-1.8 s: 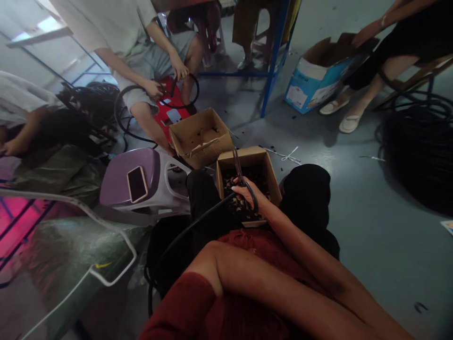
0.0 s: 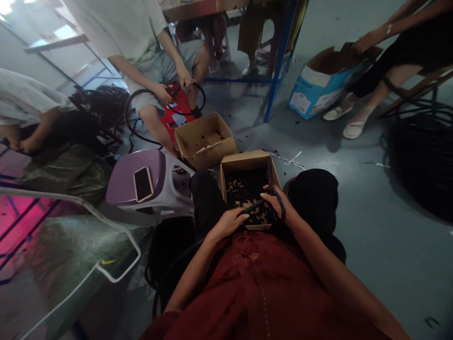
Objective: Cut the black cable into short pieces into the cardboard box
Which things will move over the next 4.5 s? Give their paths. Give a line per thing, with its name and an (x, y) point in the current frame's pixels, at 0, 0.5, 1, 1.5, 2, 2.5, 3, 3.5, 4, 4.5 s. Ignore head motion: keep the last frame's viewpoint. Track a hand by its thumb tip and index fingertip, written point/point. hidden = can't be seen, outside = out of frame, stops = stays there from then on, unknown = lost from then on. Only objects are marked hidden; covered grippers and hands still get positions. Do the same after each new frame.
black-handled scissors: (273, 191) (272, 201) (265, 208) (264, 205) (265, 205) (265, 205) (261, 208) (262, 207) (261, 205) (259, 204)
black cable: (249, 209) (236, 190) (236, 185) (243, 194) stops
left hand: (247, 215)/(250, 214) (233, 197)/(234, 193) (233, 191)/(233, 186) (240, 198)/(241, 194) (239, 198)/(241, 194) (241, 197)/(242, 199) (246, 198)/(245, 204) (244, 200)/(246, 198) (243, 197)/(242, 205) (242, 197)/(242, 203)
right hand: (260, 194)/(264, 190) (269, 203)/(266, 203) (261, 214)/(259, 207) (260, 210)/(258, 209) (261, 208)/(259, 207) (261, 209)/(261, 209) (257, 215)/(257, 207) (258, 213)/(258, 212) (257, 212)/(256, 207) (255, 207)/(255, 206)

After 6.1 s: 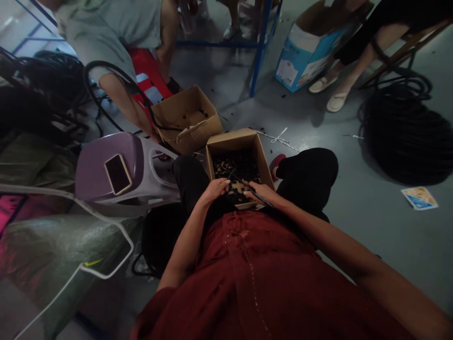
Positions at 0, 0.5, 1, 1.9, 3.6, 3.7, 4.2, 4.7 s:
black-handled scissors: (248, 187) (248, 188) (247, 189) (248, 184) (254, 173) (254, 174) (257, 172) (247, 180)
black cable: (230, 177) (231, 179) (233, 181) (231, 183) (242, 186) (242, 186) (239, 181) (220, 162)
left hand: (231, 180)/(228, 189) (232, 181)/(233, 187) (233, 183)/(233, 189) (232, 180)/(234, 186) (241, 193)/(239, 188) (241, 193)/(240, 188) (235, 188)/(236, 185) (219, 171)/(219, 169)
right hand: (245, 193)/(247, 191) (248, 194)/(249, 192) (251, 196)/(250, 194) (249, 192)/(250, 192) (246, 175)/(250, 182) (247, 175)/(250, 183) (252, 174)/(251, 180) (246, 189)/(245, 187)

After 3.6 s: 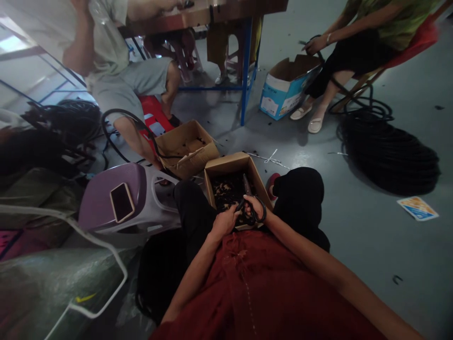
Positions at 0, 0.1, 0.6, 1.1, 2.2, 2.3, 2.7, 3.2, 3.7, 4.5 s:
black-handled scissors: (249, 194) (250, 194) (252, 193) (243, 201) (248, 205) (247, 202) (247, 202) (246, 207) stops
black cable: (239, 207) (239, 207) (236, 202) (217, 185) (220, 195) (220, 195) (222, 192) (226, 193) (230, 195) (231, 199)
left hand: (238, 213)/(237, 208) (238, 213)/(238, 209) (233, 209)/(234, 206) (217, 194)/(217, 191) (221, 198)/(221, 194) (223, 200)/(222, 195) (220, 197)/(222, 193) (224, 198)/(226, 194) (227, 200)/(229, 196) (230, 202)/(232, 200)
right hand: (243, 195)/(246, 202) (243, 196)/(247, 203) (248, 194)/(247, 200) (243, 209)/(242, 207) (245, 213)/(247, 204) (244, 210)/(246, 204) (245, 211)/(244, 206) (245, 216)/(244, 207) stops

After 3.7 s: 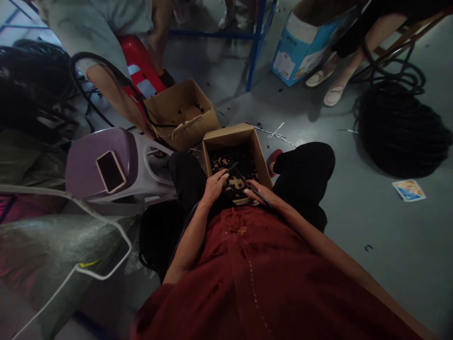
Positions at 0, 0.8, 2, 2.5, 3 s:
black cable: (230, 170) (231, 174) (232, 177) (230, 179) (229, 181)
left hand: (227, 175)/(229, 170) (230, 177)/(232, 175) (231, 180)/(228, 189) stops
right hand: (244, 191)/(243, 183) (245, 192)/(246, 185) (246, 194)/(242, 187) (248, 194)/(245, 190) (246, 195)/(245, 193)

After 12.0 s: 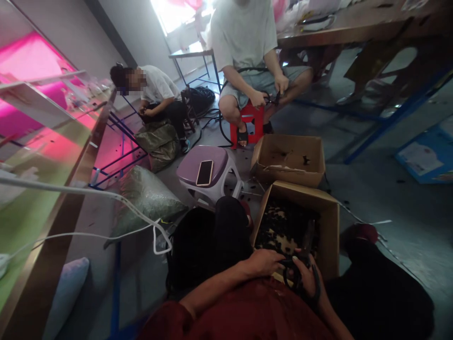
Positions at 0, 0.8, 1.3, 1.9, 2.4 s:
black-handled scissors: (307, 250) (306, 256) (306, 252) (316, 277) (304, 253)
left hand: (283, 268)/(284, 265) (284, 265)/(290, 262) (282, 263)/(287, 260) (280, 249)/(283, 241) (284, 264)/(290, 250)
right hand: (293, 257)/(295, 251) (293, 260)/(296, 256) (294, 259)/(297, 255) (302, 275)/(308, 268) (289, 258)/(296, 252)

